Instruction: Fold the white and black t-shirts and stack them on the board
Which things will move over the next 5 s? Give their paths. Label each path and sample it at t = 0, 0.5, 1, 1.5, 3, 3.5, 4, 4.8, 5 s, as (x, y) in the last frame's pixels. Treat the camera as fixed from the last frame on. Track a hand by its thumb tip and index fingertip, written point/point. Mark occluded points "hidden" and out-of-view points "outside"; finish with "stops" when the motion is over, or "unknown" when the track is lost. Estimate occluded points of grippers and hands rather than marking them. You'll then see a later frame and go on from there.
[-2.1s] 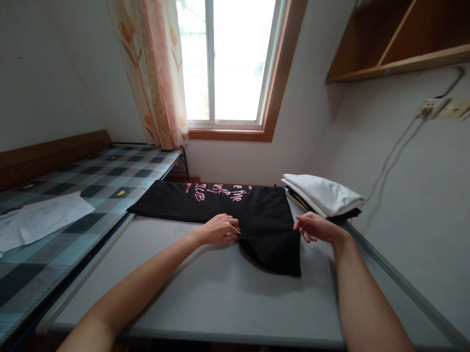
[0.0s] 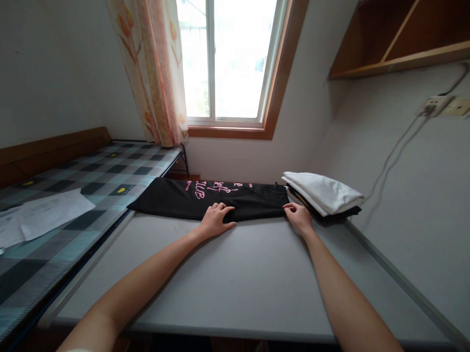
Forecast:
black t-shirt with pink lettering: (217, 198) (218, 198) (218, 199) (217, 200) (208, 217) (210, 215) (209, 216) (212, 216) (215, 216)
left hand: (235, 222)/(234, 208) (210, 219)/(216, 212) (143, 209)/(150, 209) (139, 210)/(151, 208) unknown
right hand: (285, 208)/(282, 207) (289, 211)/(280, 205) (291, 206)/(284, 203) (288, 213)/(279, 208) (299, 219)/(296, 219) (290, 218)/(287, 219) (288, 219)/(287, 219) (263, 211)/(264, 203) (257, 214)/(257, 205)

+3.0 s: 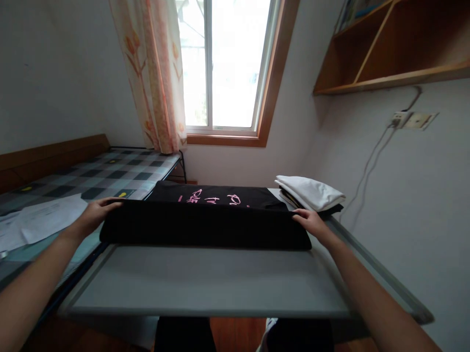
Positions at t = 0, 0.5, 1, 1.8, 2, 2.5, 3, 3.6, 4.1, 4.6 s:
black t-shirt with pink lettering: (209, 217) (210, 216) (209, 216) (213, 216) (215, 216) (214, 223) (215, 239) (213, 241) (211, 247) (210, 250)
right hand: (290, 216)/(288, 216) (283, 216)/(280, 217) (281, 217)/(280, 217) (259, 210)/(260, 204) (253, 213)/(254, 206) (257, 221)/(257, 212) (262, 236)/(263, 228) (257, 213)/(259, 204) (259, 221)/(260, 210) (255, 206)/(262, 211)

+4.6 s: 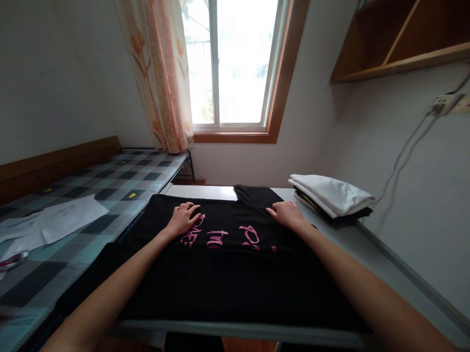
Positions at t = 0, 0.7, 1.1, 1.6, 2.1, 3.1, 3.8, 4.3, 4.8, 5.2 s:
black t-shirt with pink lettering: (219, 256) (217, 257) (217, 256) (218, 256) (219, 259) (220, 252) (221, 250) (222, 240) (224, 231) (222, 235)
left hand: (201, 213)/(200, 206) (200, 214)/(200, 207) (200, 214)/(200, 207) (200, 214)/(200, 207) (239, 201)/(237, 196) (237, 200)/(239, 192) (177, 195)/(182, 194) (171, 185)/(172, 185) (156, 188)/(158, 189) (143, 203)/(146, 203)
right hand: (267, 208)/(274, 214) (258, 182)/(262, 184) (259, 183)/(256, 181) (280, 224)/(266, 217) (278, 204)/(275, 201) (259, 205)/(259, 198) (275, 198)/(270, 196) (282, 187)/(280, 188) (288, 183)/(286, 184) (304, 210)/(298, 209)

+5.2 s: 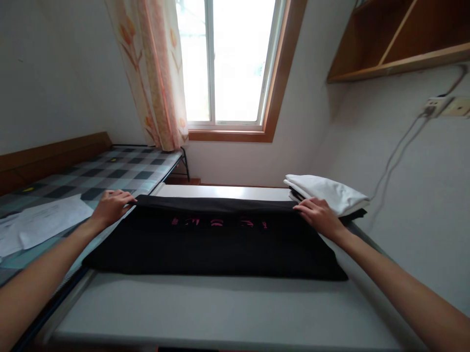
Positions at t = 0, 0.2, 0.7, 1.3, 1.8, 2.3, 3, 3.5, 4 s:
black t-shirt with pink lettering: (215, 238) (214, 236) (213, 238) (216, 238) (213, 238) (214, 238) (218, 238) (219, 239) (243, 238)
left hand: (131, 204)/(135, 203) (128, 212)/(132, 212) (122, 220)/(128, 219) (131, 223)/(133, 222) (234, 228)/(237, 220) (229, 237)/(232, 221) (139, 211)/(128, 215) (142, 214)/(137, 211) (209, 223)/(207, 216)
right hand: (299, 212)/(293, 210) (301, 224)/(295, 223) (306, 233)/(297, 231) (309, 235)/(300, 233) (245, 208)/(244, 204) (260, 221)/(261, 210) (275, 219)/(275, 211) stops

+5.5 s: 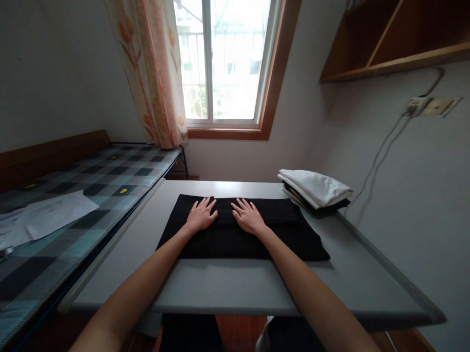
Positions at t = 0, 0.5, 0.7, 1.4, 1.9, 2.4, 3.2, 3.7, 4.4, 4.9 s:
black t-shirt with pink lettering: (239, 229) (237, 227) (236, 228) (223, 225) (223, 226) (224, 226) (229, 218) (232, 216) (214, 213) (214, 213)
left hand: (217, 212)/(216, 201) (217, 211)/(216, 202) (220, 213)/(221, 205) (209, 218)/(213, 210) (224, 224)/(226, 219) (232, 240)/(227, 216) (250, 248)/(246, 232) (285, 260)/(285, 257) (207, 227)/(211, 210) (207, 221)/(208, 211)
right hand: (232, 212)/(232, 203) (281, 212)/(279, 204) (282, 212)/(282, 205) (274, 208)/(284, 200) (276, 204)/(278, 202) (275, 200)/(276, 199) (282, 209)/(284, 207) (287, 209)/(288, 208) (235, 183)/(235, 184) (232, 196)/(230, 194)

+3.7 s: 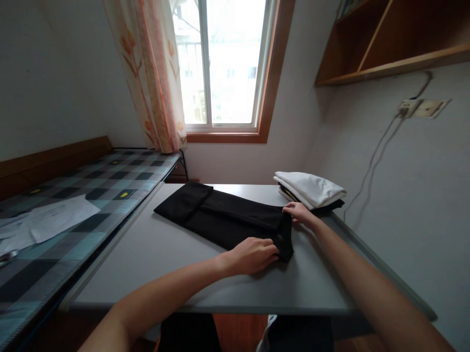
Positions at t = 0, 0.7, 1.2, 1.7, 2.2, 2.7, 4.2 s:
black t-shirt with pink lettering: (228, 218) (210, 215) (210, 215) (211, 215) (211, 215) (213, 212) (247, 216)
left hand: (278, 260)/(278, 257) (203, 229)/(207, 212) (203, 223)/(205, 213) (202, 227)/(203, 216) (201, 228)/(203, 215) (193, 219)/(197, 210) (207, 220)/(211, 217)
right hand: (282, 210)/(283, 210) (231, 185)/(231, 187) (228, 198)/(226, 196) (239, 208)/(235, 204) (244, 207)/(249, 200) (245, 209)/(253, 195) (271, 199)/(272, 192)

